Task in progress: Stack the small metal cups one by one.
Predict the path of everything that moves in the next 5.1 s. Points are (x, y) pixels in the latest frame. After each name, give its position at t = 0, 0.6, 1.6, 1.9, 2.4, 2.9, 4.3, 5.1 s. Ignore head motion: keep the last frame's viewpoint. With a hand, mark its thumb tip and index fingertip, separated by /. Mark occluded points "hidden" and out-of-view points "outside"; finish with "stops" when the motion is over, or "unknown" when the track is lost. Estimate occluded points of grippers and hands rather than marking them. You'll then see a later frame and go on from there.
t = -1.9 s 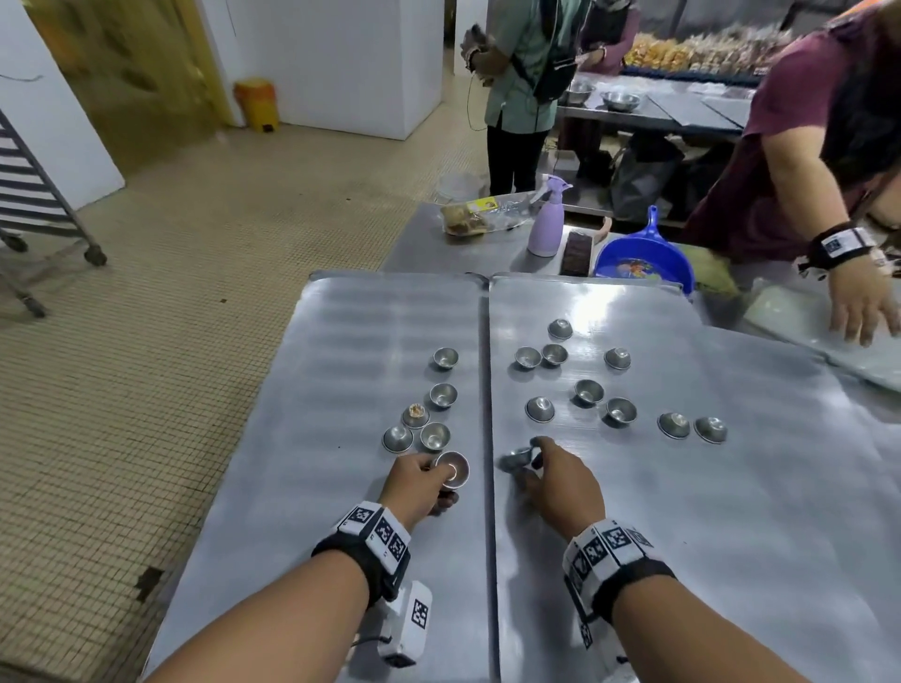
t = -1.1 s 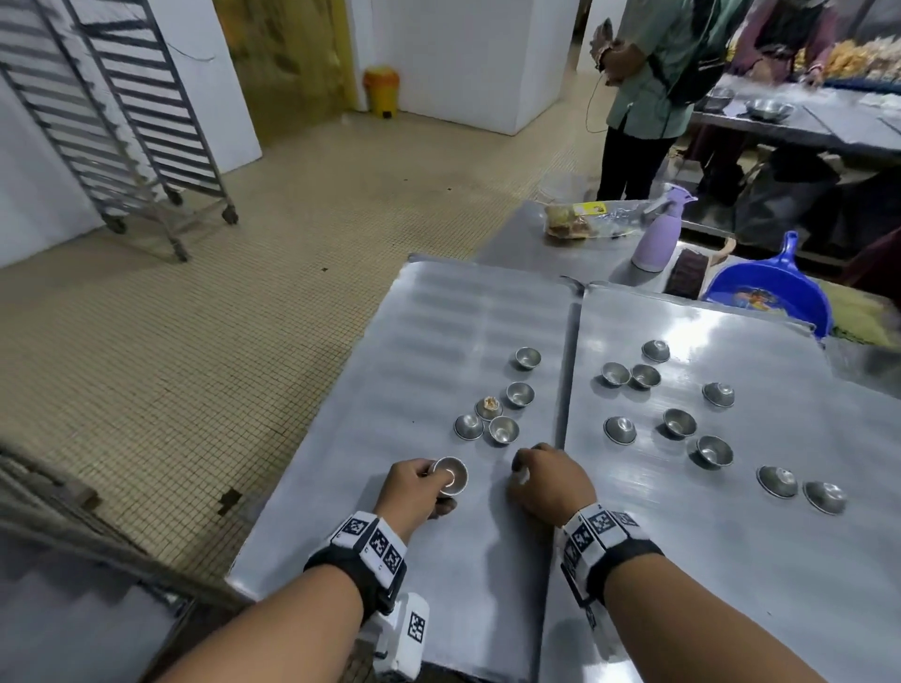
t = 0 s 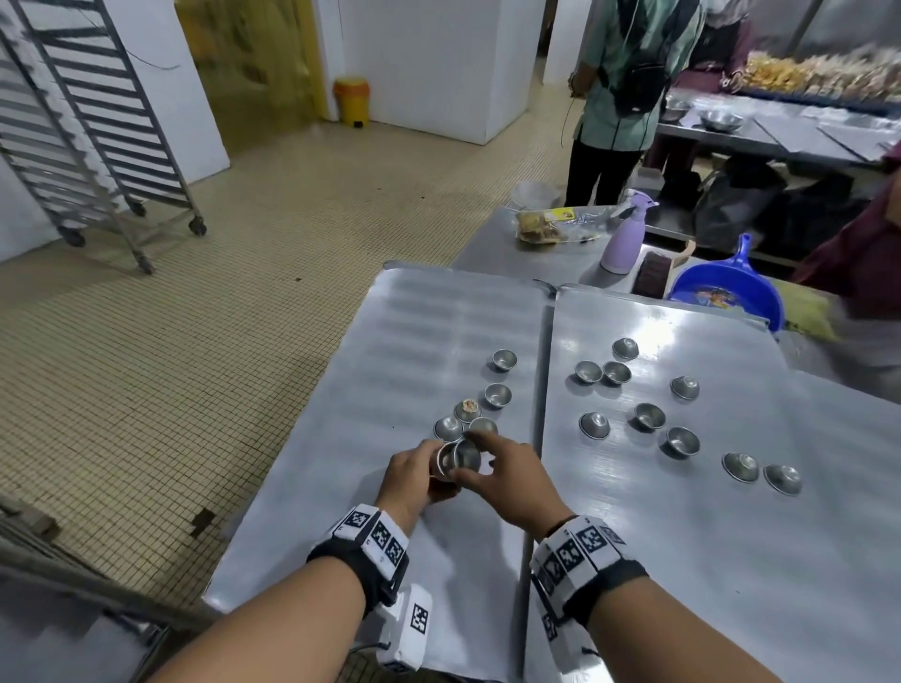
small metal cup: (465, 455) (420, 459) (428, 451) (434, 450) hidden hidden hidden hidden
small metal cup: (481, 427) (482, 429) (485, 460) (479, 439) (417, 447) (391, 449) (453, 449) hidden
small metal cup: (448, 427) (448, 427) (448, 427) (448, 427) (448, 427) (445, 426) (486, 436) (491, 455)
left hand: (442, 445)/(455, 458) (421, 465)/(424, 466) (427, 454)/(430, 456) (427, 441)/(434, 452) (407, 429)/(422, 447) (387, 450)/(391, 455) (453, 443)/(455, 453) (466, 421)/(490, 455)
right hand: (449, 473)/(459, 432) (483, 446)/(488, 434) (480, 472)/(490, 462) (462, 452)/(475, 429) (428, 442)/(442, 418) (444, 437)/(443, 415) (466, 447)/(482, 424) (471, 469)/(487, 432)

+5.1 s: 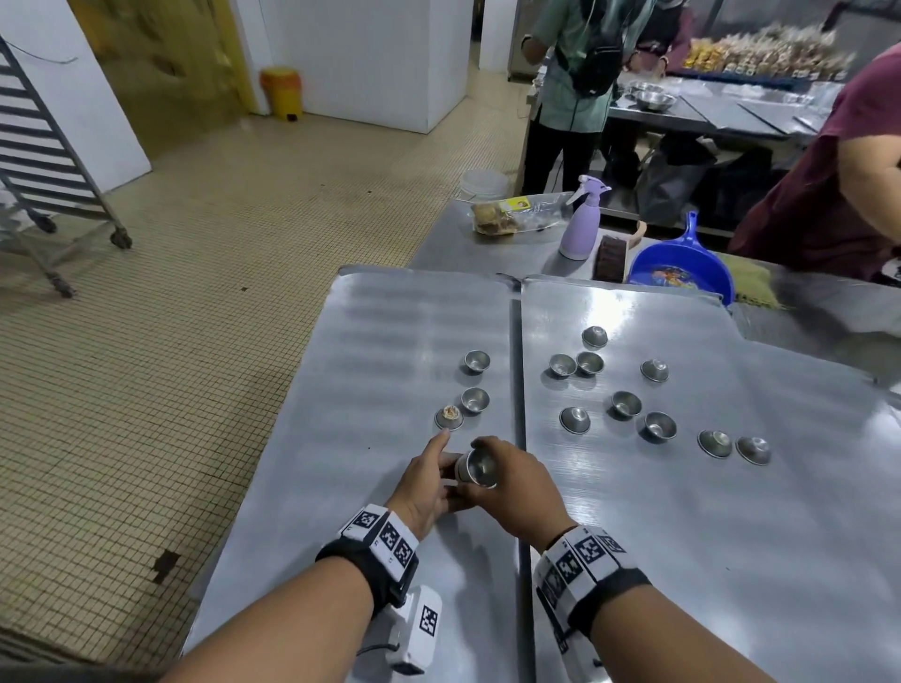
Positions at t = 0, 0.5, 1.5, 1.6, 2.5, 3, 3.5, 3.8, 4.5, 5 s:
small metal cup with crumbs: (449, 417) (449, 417) (451, 417) (446, 423) (407, 406) hidden hidden hidden hidden hidden
small metal cup: (474, 400) (474, 400) (474, 400) (475, 399) (488, 383) (477, 395) (488, 405) (496, 403) (552, 416) (575, 437)
small metal cup: (574, 420) (574, 420) (574, 420) (574, 420) (574, 420) (574, 420) (576, 417) (565, 417) (601, 445) (623, 464)
left hand: (448, 433)/(477, 465) (460, 427)/(471, 472) (455, 426)/(456, 408) (449, 426)/(446, 413) (405, 409)/(415, 398) (460, 376)/(482, 384) (487, 409)/(496, 409) (496, 407)/(504, 408) (548, 422)/(562, 419) (571, 442)/(582, 437)
right hand: (460, 485)/(472, 442) (476, 483)/(491, 463) (486, 409)/(484, 392) (483, 416)/(475, 395) (471, 397)/(481, 376) (459, 411)/(478, 363) (575, 409)/(582, 390) (571, 420)/(564, 411) (596, 450)/(603, 461) (621, 474)/(617, 461)

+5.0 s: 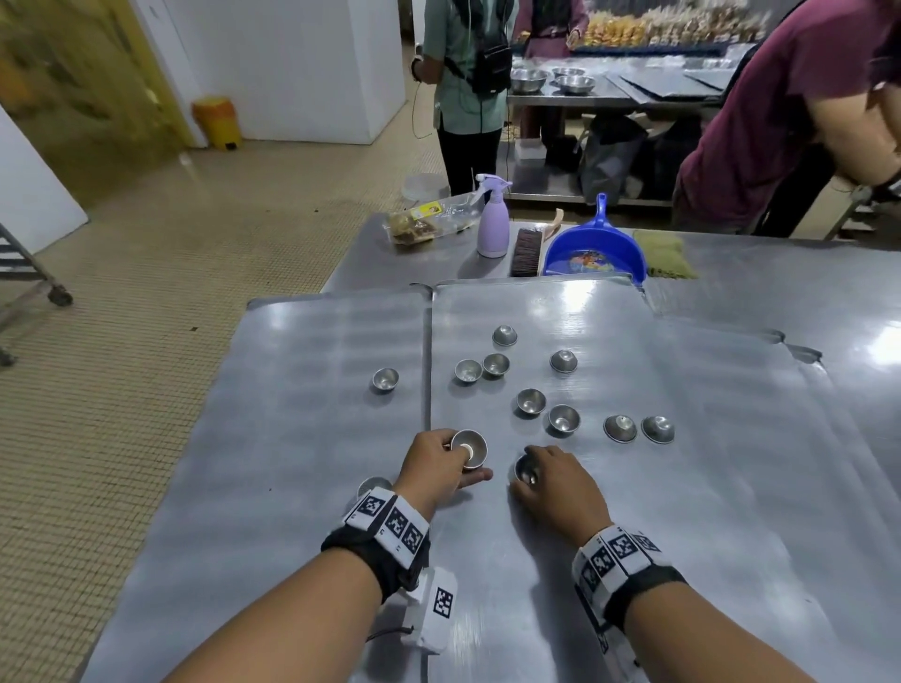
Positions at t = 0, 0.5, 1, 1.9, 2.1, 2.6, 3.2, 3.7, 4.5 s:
small metal cup: (527, 468) (498, 452) (492, 454) (537, 480) (538, 483) (548, 476) (550, 473) hidden hidden
small metal cup: (657, 428) (657, 428) (657, 428) (653, 425) (650, 436) (651, 457) (653, 471) (578, 457) (537, 468)
left hand: (462, 456)/(475, 448) (476, 452)/(489, 457) (492, 443)/(499, 448) (540, 483)/(546, 486) (540, 485)/(550, 487) (552, 480)/(560, 480) (552, 477)/(559, 475) (553, 441)/(573, 454) (540, 473)/(545, 470)
right hand: (518, 480)/(517, 466) (480, 465)/(497, 424) (532, 466)/(538, 453) (654, 434)/(652, 418) (650, 443)/(657, 426) (642, 459)/(651, 458) (640, 478)/(648, 456) (561, 466)/(570, 434) (622, 441)/(624, 414)

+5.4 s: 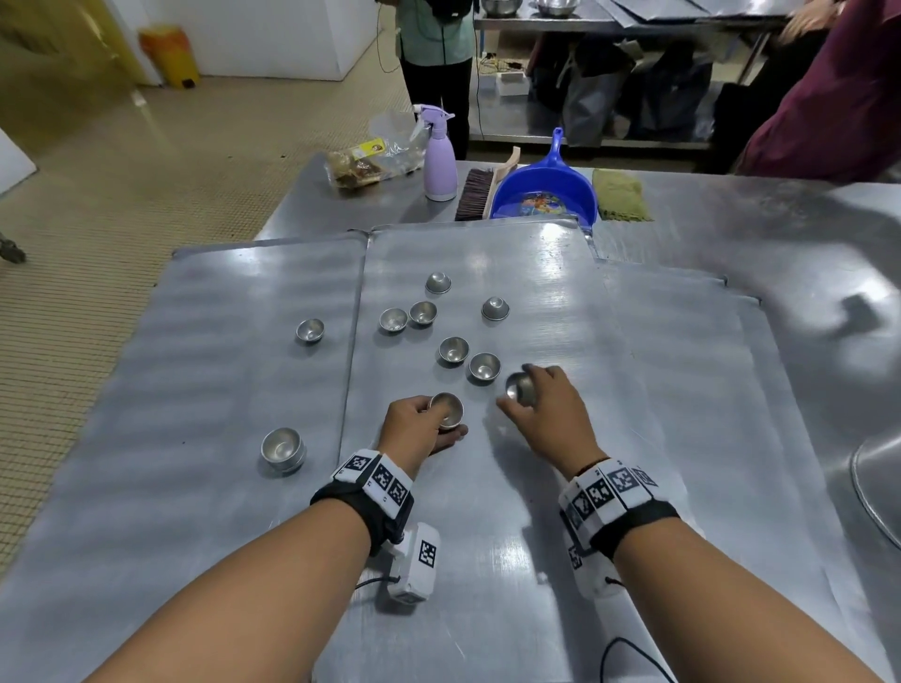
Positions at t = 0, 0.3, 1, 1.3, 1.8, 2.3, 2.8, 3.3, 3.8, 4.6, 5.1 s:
small metal cup: (521, 389) (457, 401) (420, 410) (421, 402) hidden hidden hidden hidden hidden hidden hidden
small metal cup: (484, 368) (484, 368) (485, 378) (451, 379) (401, 398) (380, 406) (398, 389) hidden hidden hidden hidden
small metal cup: (452, 351) (452, 351) (452, 351) (452, 351) (452, 351) (452, 351) (418, 374) (404, 388) (403, 394) (399, 400) hidden
small metal cup: (494, 308) (494, 308) (494, 308) (494, 308) (494, 308) (494, 308) (494, 308) (494, 308) (489, 322) (475, 381) (349, 365)
left hand: (448, 410)/(454, 413) (437, 388)/(449, 399) (421, 415)/(428, 414) (420, 395)/(428, 398) (391, 385)/(406, 392) (381, 409)/(387, 407) (394, 374)/(407, 381) (409, 386)/(411, 393) (408, 387)/(412, 394) (403, 395)/(407, 400) (340, 354)/(355, 362)
right hand: (500, 398)/(519, 370) (434, 418)/(452, 380) (483, 390)/(480, 392) (432, 391)/(444, 360) (381, 408)/(400, 370) (448, 367)/(446, 356) (403, 385)/(418, 355) (470, 344)/(479, 333) (491, 325)/(496, 317) (464, 390)/(478, 363) (330, 374)/(351, 347)

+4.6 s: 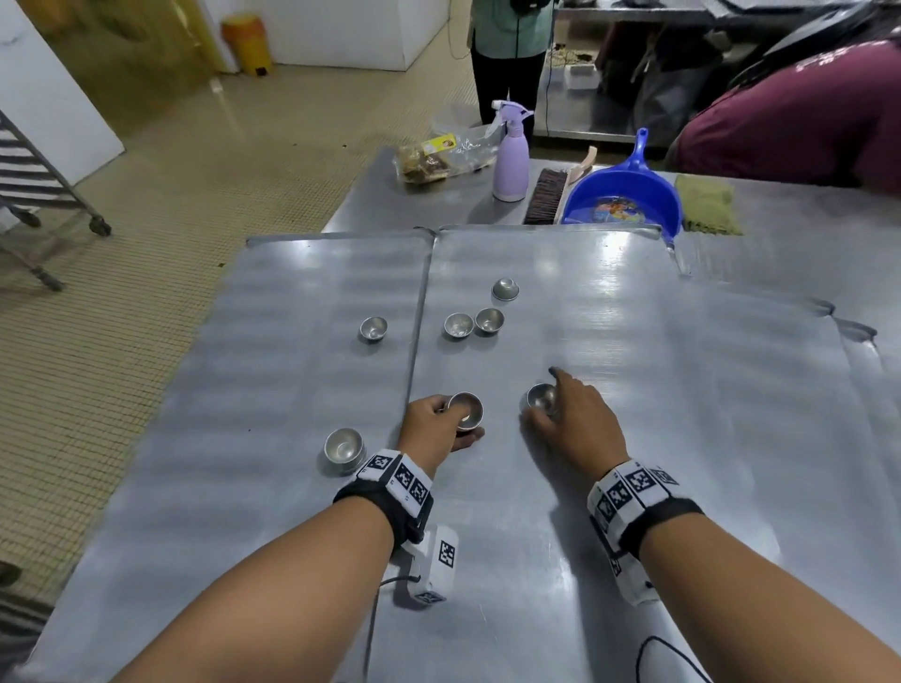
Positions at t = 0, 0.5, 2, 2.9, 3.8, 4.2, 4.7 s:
small metal cup: (373, 328) (373, 328) (317, 358) (319, 370) hidden hidden hidden
small metal cup: (542, 399) (414, 371) hidden hidden hidden hidden hidden
small metal cup: (458, 325) (458, 325) (458, 325) (448, 321) (334, 330) (335, 347) (309, 351)
small metal cup: (489, 321) (489, 321) (489, 321) (489, 321) (489, 321) (483, 326) (328, 338)
left hand: (468, 406)/(471, 411) (410, 360)/(423, 369) (293, 342)/(308, 350) (309, 370)/(315, 368) (335, 331)/(339, 335) (332, 348)/(337, 343) (311, 339)/(324, 342)
right hand: (531, 408)/(546, 379) (401, 381)/(421, 353) (285, 372)/(305, 340) (447, 328)/(451, 316) (391, 315)/(405, 307) (475, 332)/(475, 333) (304, 354)/(325, 322)

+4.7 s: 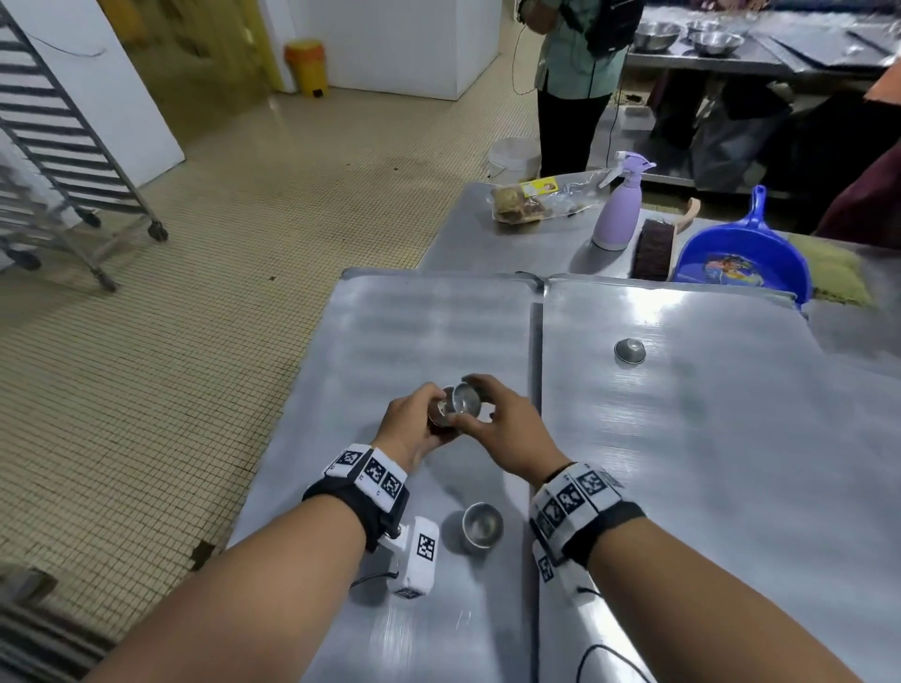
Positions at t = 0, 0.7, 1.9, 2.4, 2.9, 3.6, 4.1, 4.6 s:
small metal cup: (481, 525) (481, 525) (481, 525) (481, 525) (480, 519) (525, 518) outside outside
small metal cup: (465, 400) (463, 418) (419, 465) hidden hidden hidden hidden hidden
small metal cup: (629, 351) (623, 348) (553, 434) (390, 463) (385, 526) (442, 514) outside outside
left hand: (445, 399)/(456, 402) (467, 421)/(466, 416) (421, 464)/(423, 464) (385, 443)/(401, 451) (387, 527)/(382, 517) (455, 546)/(456, 502) outside outside
right hand: (446, 419)/(462, 382) (609, 356)/(623, 328) (536, 446)/(550, 420) (375, 487)/(397, 428) (453, 560)/(463, 498) (502, 555)/(515, 511) outside outside

